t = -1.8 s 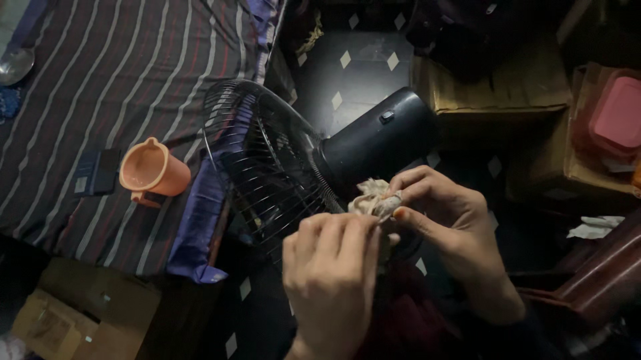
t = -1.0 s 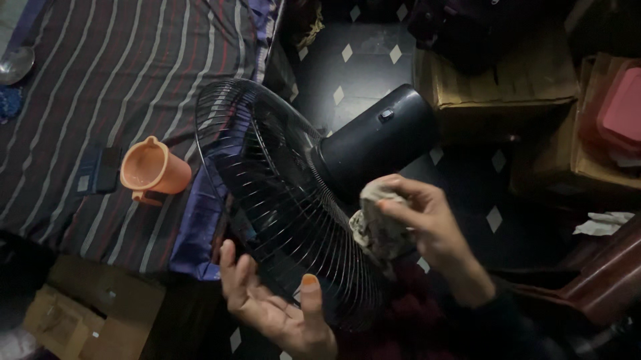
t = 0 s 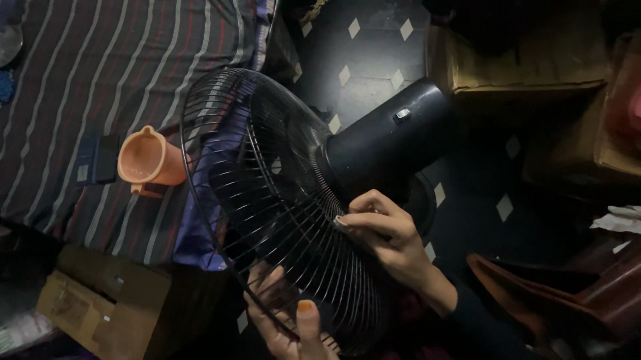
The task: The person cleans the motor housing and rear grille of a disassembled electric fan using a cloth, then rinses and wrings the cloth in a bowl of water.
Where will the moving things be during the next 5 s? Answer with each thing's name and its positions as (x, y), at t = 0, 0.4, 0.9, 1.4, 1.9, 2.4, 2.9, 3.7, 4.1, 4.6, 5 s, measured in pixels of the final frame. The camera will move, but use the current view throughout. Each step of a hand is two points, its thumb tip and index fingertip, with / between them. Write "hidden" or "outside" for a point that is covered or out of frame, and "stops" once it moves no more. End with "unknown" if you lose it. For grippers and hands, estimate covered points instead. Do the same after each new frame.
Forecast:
off-white cleaning cloth: (342, 224) (340, 235) (341, 240) (347, 221) (362, 238) (358, 263) (356, 230) (362, 228) (347, 213) (361, 212) (349, 221)
black electric fan with rear grille: (320, 170) (321, 167) (321, 170) (321, 171) (315, 180) (309, 191) (314, 186) (323, 183) (324, 179) stops
left hand: (307, 298)/(274, 273) (309, 297)/(279, 275) (306, 295)/(276, 271) (296, 299)/(259, 269) (255, 335)/(279, 258) (314, 291)/(277, 289) (267, 306)/(277, 249) (275, 302)/(285, 249) (271, 301)/(278, 247) (269, 303)/(279, 248) (266, 297)/(276, 245)
right hand: (355, 233)/(337, 220) (342, 238)/(336, 238) (344, 251)/(331, 250) (356, 226)/(343, 219) (333, 277)/(324, 270) (279, 329)/(286, 317) (340, 263)/(334, 260) (350, 258)/(344, 254) (362, 217)/(349, 210) (367, 242)/(347, 234) (360, 223)/(349, 218)

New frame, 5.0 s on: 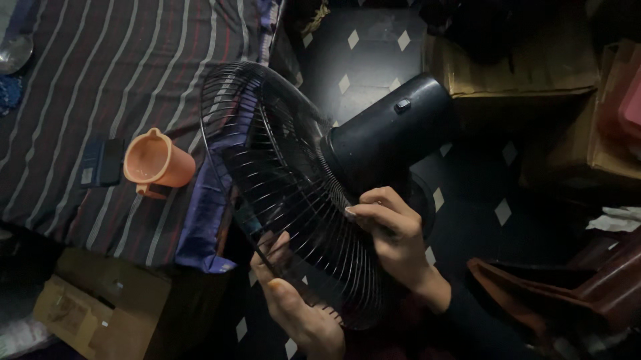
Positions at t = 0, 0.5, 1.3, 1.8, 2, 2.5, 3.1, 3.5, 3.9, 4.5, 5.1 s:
off-white cleaning cloth: (350, 212) (374, 223) (378, 239) (373, 222) (379, 242) (367, 219) (344, 203) (368, 206) (359, 210) (370, 218) (380, 256)
left hand: (271, 280)/(279, 234) (274, 282)/(281, 235) (275, 278)/(289, 228) (275, 275)/(292, 225) (273, 278)/(285, 228) (287, 279)/(284, 233) (284, 272)/(279, 235) (279, 272)/(272, 236) (277, 270)/(273, 231) (278, 270)/(272, 233) (250, 293)/(275, 229)
right hand: (360, 214)/(350, 209) (349, 258)/(343, 253) (350, 292)/(337, 282) (355, 255)/(350, 252) (355, 284)/(341, 279) (358, 247)/(352, 247) (365, 212)/(345, 201) (370, 235)/(353, 227) (365, 224)/(350, 219) (353, 253)/(348, 250) (342, 310)/(329, 304)

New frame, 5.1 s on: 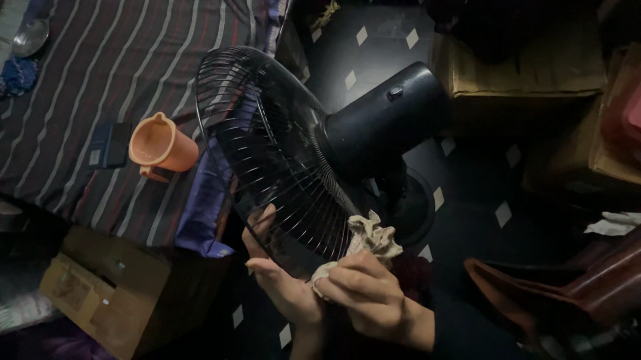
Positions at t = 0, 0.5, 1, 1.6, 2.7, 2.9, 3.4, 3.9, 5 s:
off-white cleaning cloth: (371, 238) (370, 225) (368, 222) (359, 243) (338, 205) (336, 195) (335, 198) (337, 207) (336, 193)
black electric fan with rear grille: (322, 150) (319, 150) (317, 158) (305, 162) (320, 162) (325, 159) (328, 154) stops
left hand: (242, 263)/(271, 207) (280, 276)/(290, 236) (279, 274)/(296, 228) (269, 281)/(284, 236) (272, 287)/(288, 244) (276, 284)/(281, 242) (277, 285)/(278, 251) (278, 288)/(276, 259) (273, 296)/(278, 265)
right hand: (331, 287)/(318, 281) (340, 254)/(331, 248) (350, 253)/(340, 250) (337, 274)/(329, 270) (351, 208)/(337, 198) (347, 202)/(335, 193) (355, 206)/(336, 195) (348, 209)/(337, 204) (347, 196)/(337, 188)

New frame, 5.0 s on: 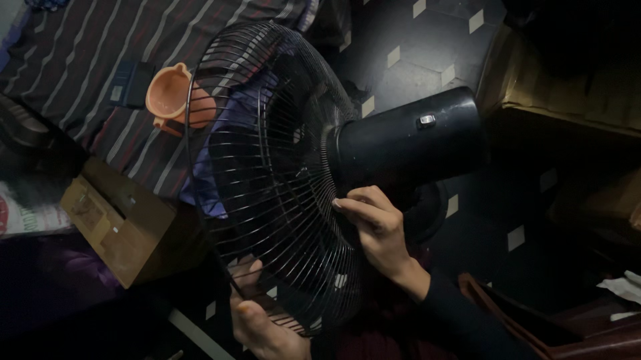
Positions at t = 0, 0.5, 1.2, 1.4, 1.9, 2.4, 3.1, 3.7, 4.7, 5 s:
off-white cleaning cloth: (335, 204) (331, 220) (332, 220) (337, 202) (329, 219) (331, 202) (325, 207) (330, 201) (322, 213) (331, 196)
left hand: (236, 304)/(259, 264) (238, 304)/(256, 267) (236, 311)/(253, 273) (237, 309)/(254, 274) (238, 307)/(257, 269) (237, 306)/(258, 270) (240, 309)/(256, 271) (238, 306)/(257, 269) (233, 314)/(254, 280) (232, 312)/(254, 276)
right hand: (347, 210)/(337, 200) (344, 226)/(328, 220) (349, 226)/(330, 220) (351, 209)/(336, 201) (344, 223)/(329, 215) (346, 206)/(332, 196) (344, 217)/(327, 203) (346, 206)/(333, 193) (332, 223)/(319, 210) (349, 199)/(331, 189)

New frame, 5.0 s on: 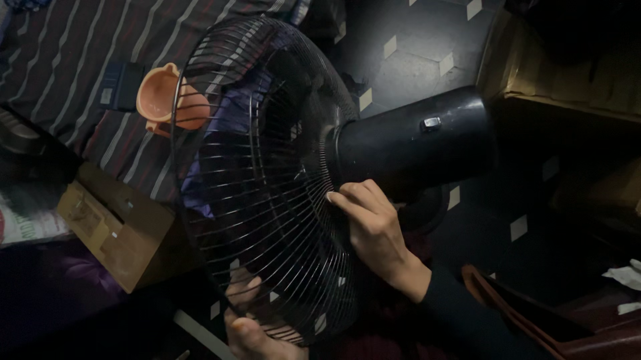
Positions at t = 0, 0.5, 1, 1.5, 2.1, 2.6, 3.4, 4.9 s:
off-white cleaning cloth: (330, 197) (317, 210) (317, 206) (327, 193) (315, 210) (314, 201) (318, 201) (329, 208)
left hand: (232, 320)/(255, 281) (233, 323)/(252, 280) (285, 308)/(232, 296) (238, 318)/(246, 279) (233, 324)/(253, 285) (228, 315)/(257, 279) (243, 318)/(254, 274) (242, 314)/(269, 279)
right hand: (349, 199)/(330, 190) (341, 224)/(315, 208) (339, 214)/(319, 202) (344, 198)/(327, 187) (324, 216)/(313, 206) (334, 211)/(317, 195) (328, 213)/(316, 199) (345, 217)/(327, 205)

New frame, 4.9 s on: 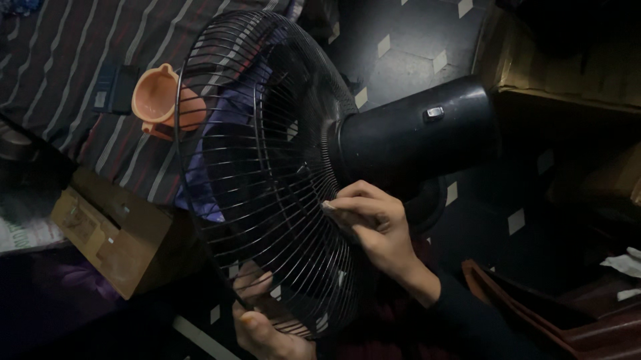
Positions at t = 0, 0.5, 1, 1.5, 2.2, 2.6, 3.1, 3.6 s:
off-white cleaning cloth: (327, 206) (331, 191) (335, 190) (332, 210) (332, 218) (330, 220) (337, 227) (337, 220)
left hand: (242, 314)/(268, 279) (242, 309)/(267, 274) (240, 310)/(267, 274) (242, 314)/(269, 278) (238, 318)/(264, 281) (262, 306)/(244, 288) (242, 318)/(263, 281) (272, 353)/(243, 303)
right hand: (343, 215)/(326, 203) (351, 201)/(332, 188) (351, 202)/(335, 189) (348, 227)/(329, 214) (347, 228)/(331, 218) (350, 228)/(331, 215) (347, 229)/(339, 226) (346, 221)/(332, 217)

